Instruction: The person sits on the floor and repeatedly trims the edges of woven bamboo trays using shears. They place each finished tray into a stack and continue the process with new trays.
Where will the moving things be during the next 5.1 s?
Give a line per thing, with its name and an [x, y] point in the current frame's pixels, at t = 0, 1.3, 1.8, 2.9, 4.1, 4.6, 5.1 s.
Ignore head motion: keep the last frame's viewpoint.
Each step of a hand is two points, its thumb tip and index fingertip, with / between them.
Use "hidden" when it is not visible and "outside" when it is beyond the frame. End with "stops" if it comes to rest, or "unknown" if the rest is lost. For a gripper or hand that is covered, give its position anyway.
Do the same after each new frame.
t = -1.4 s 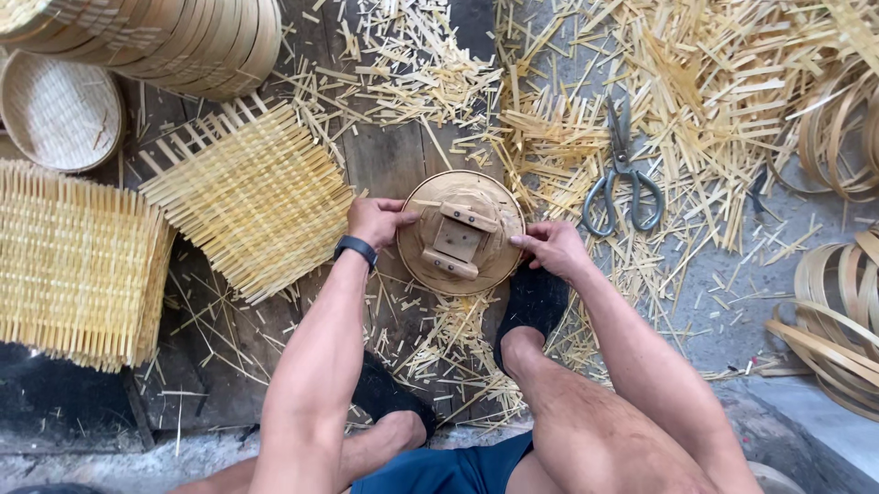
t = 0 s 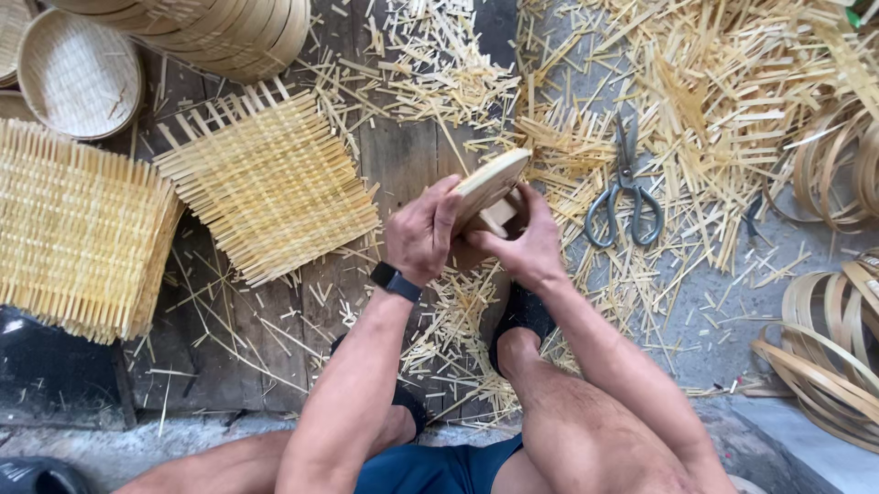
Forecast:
round wooden mold with block handle: [492, 203] [579, 226] [556, 223] [451, 212] hidden hidden hidden
round woven bamboo tray: [483, 184] outside outside hidden hidden hidden hidden
woven bamboo mat: [272, 185] [272, 185] [272, 185] [243, 238] [449, 197] [459, 188] [472, 183]
bunch of thin bamboo hoops: hidden hidden hidden hidden [838, 381] [838, 381] [800, 375]
left hand: [450, 198]/[455, 176] outside outside [213, 252]/[209, 244] [382, 212]/[376, 200] [379, 203]/[345, 175] [327, 183]/[282, 167]
right hand: [469, 244]/[516, 185] [611, 252]/[600, 209] [588, 247]/[578, 204] [517, 231]/[508, 237] [513, 211]/[515, 199] [777, 308]/outside outside

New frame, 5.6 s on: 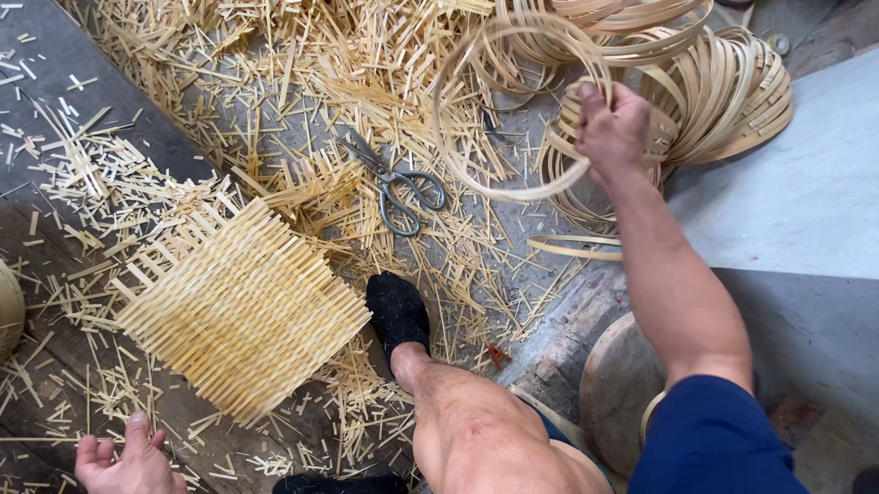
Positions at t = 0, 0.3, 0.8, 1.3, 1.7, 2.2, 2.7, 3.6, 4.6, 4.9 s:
bunch of thin bamboo hoops: [522, 107] [488, 135] [490, 109] stops
single bamboo hoop: [584, 244] [584, 244] [591, 266] [373, 216] [188, 341] [34, 353] outside [142, 432] [217, 309] [231, 305]
left hand: [142, 420]/[94, 440] [134, 432]/[87, 453] [104, 436]/[58, 461] [179, 304]/[193, 266] [64, 345]/[122, 342] outside outside/[109, 443] outside [190, 346]/[183, 347] [200, 346]/[181, 342]
right hand: [581, 86]/[574, 98] [508, 147]/[527, 156] [549, 287]/[563, 291] [482, 115]/[479, 166] [199, 155]/[250, 198] [232, 393]/[179, 396] [125, 425]/[69, 459] [184, 236]/[180, 270] [278, 248]/[271, 233] [288, 241]/[287, 227]

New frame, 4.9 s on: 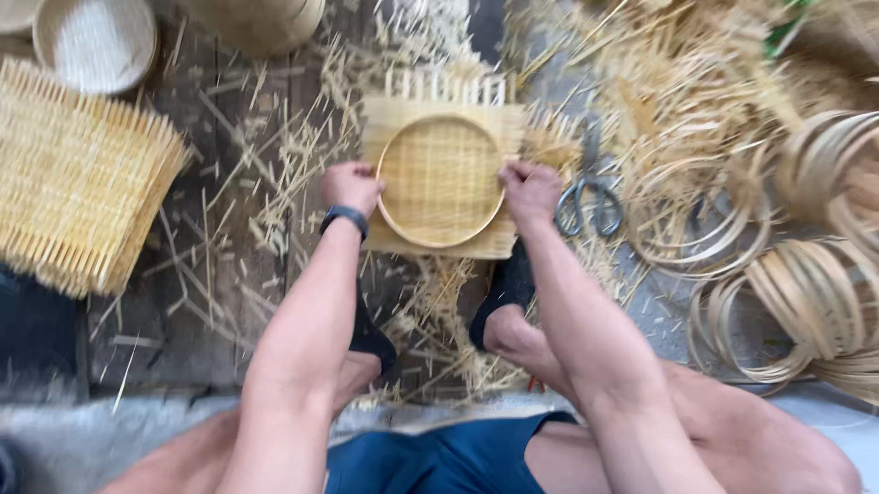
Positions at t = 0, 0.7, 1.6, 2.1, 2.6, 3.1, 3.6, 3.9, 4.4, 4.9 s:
woven bamboo mat: [441, 176] [461, 164] [495, 176] [501, 173] [502, 162] [501, 165] [482, 168] [479, 165] [474, 167] [478, 172]
single bamboo hoop: [441, 181] [460, 170] [487, 183] [488, 185] [485, 178] hidden hidden hidden hidden hidden
left hand: [379, 187]/[370, 173] [401, 153]/[389, 155] [481, 115]/[485, 108] [484, 113]/[482, 105] [481, 108]/[485, 100] [491, 96]/[481, 104] [487, 93]/[467, 114] [484, 95]/[468, 115] [479, 95]/[463, 99] [429, 133]/[418, 138]
right hand: [501, 177]/[508, 168] [527, 158]/[530, 157] [459, 222]/[458, 180] [459, 212]/[455, 188] [462, 205]/[457, 184] [510, 110]/[512, 107] [526, 105]/[519, 125] [526, 109]/[511, 135] [509, 96]/[508, 107] [438, 113]/[454, 114]

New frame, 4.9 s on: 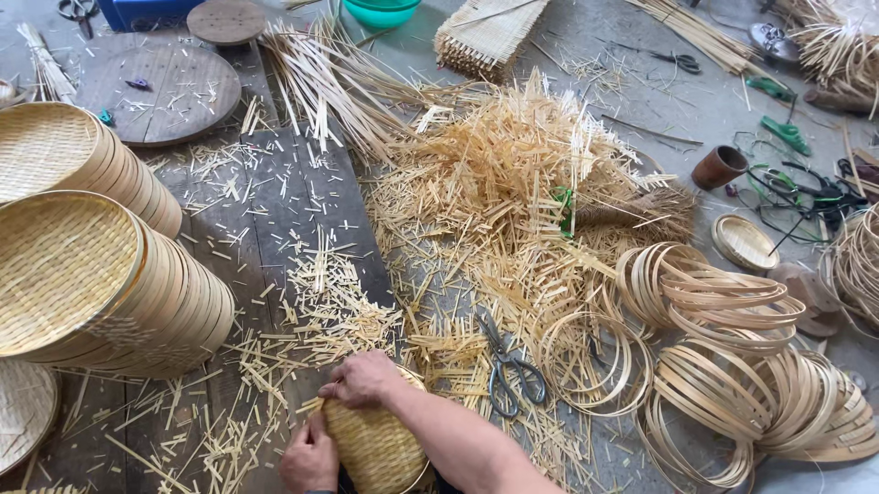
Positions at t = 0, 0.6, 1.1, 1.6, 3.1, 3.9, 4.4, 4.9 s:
round wooden mold with block handle: hidden hidden hidden [366, 393] [347, 484] outside outside outside
woven bamboo mat: [375, 431] [375, 430] [375, 443] [378, 379] [346, 480] outside outside [357, 493]
large metal shears: [503, 360] [503, 360] [503, 360] [503, 360] [437, 416] [435, 453] [439, 434] [432, 429]
left hand: [321, 413]/[313, 420] [316, 421]/[309, 433] [310, 435]/[305, 446] [368, 384]/[353, 367] outside/[340, 462] outside/[328, 467] outside/[361, 453] outside/[336, 465]
right hand: [318, 401]/[335, 391] [313, 414]/[312, 403] [311, 422]/[329, 418] [526, 359]/[535, 356] [434, 464]/[440, 471] [461, 461]/[478, 454] [457, 443]/[473, 432] [456, 456]/[469, 420]

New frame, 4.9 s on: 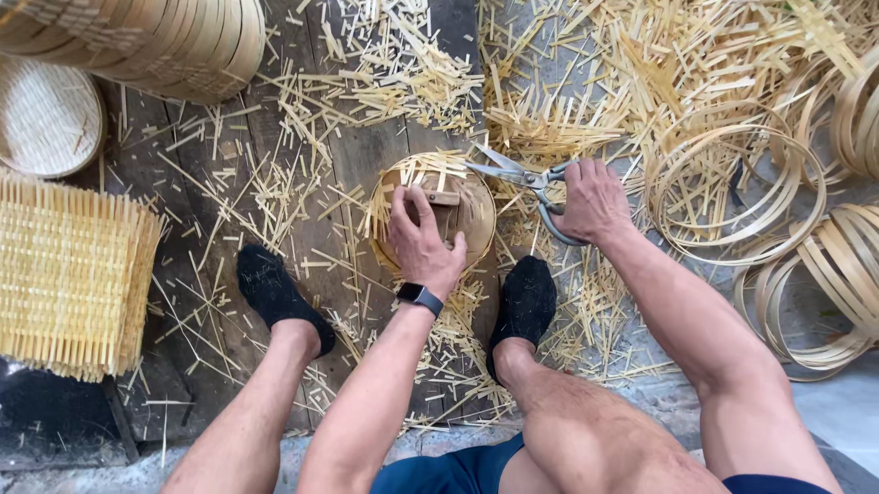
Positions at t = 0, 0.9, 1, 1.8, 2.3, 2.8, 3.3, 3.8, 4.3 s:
round wooden mold with block handle: [438, 220] [434, 227] [437, 230] [434, 233] [431, 232] [430, 235] [427, 235] [420, 229] [430, 230]
woven bamboo mat: [434, 215] [430, 223] [435, 228] [431, 231] [428, 233] [427, 236] [425, 234] [420, 228] [429, 230]
large metal shears: [533, 181] [549, 203] [526, 208] [509, 192] [505, 190] [489, 192] [503, 196] [512, 193] [500, 181]
left hand: [463, 237]/[415, 184] [432, 257]/[447, 193] [433, 260]/[459, 198] [470, 248]/[438, 205] [467, 249]/[411, 191] [465, 241]/[394, 194] [459, 262]/[422, 189] [459, 247]/[405, 184] [440, 264]/[452, 199]
right hand: [546, 209]/[577, 177] [559, 228]/[595, 205] [540, 228]/[569, 200] [543, 201]/[553, 189] [537, 200]/[543, 188] [523, 207]/[536, 184] [526, 197]/[543, 194] [537, 193]/[549, 185] [523, 195]/[544, 172]

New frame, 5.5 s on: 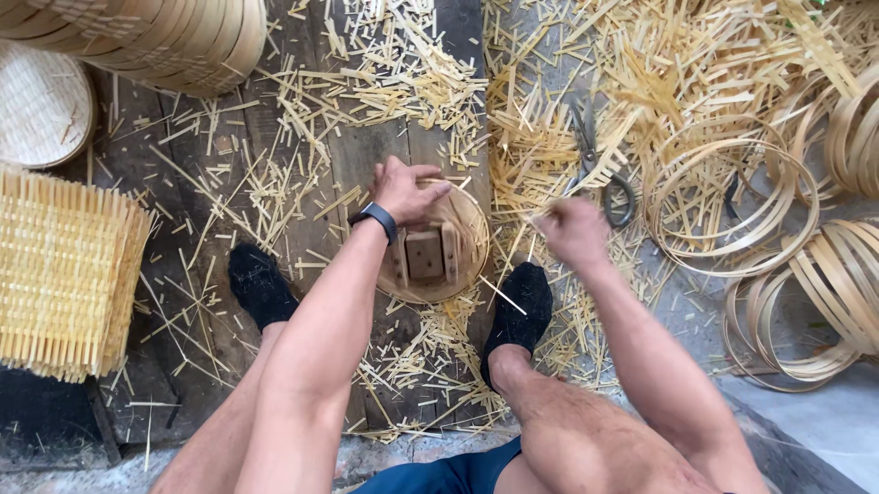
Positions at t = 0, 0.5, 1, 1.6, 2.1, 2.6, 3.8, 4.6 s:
round wooden mold with block handle: [429, 247] [428, 249] [424, 256] [418, 230] [439, 228] [534, 218] [521, 216] [441, 219]
woven bamboo mat: [429, 243] [428, 246] [424, 256] [417, 231] [428, 214] [375, 223] outside outside
left hand: [446, 188]/[434, 172] [443, 175]/[437, 169] [378, 230]/[366, 228] [391, 271]/[397, 271] [394, 251]/[394, 218] [364, 213]/[336, 197] outside [367, 203]/[390, 235]
right hand: [536, 230]/[549, 220] [477, 228]/[490, 230] [479, 259]/[486, 256] [463, 256]/[463, 259] [444, 245]/[448, 216] [568, 229]/[531, 202] [548, 226]/[530, 203] [479, 223]/[447, 202]

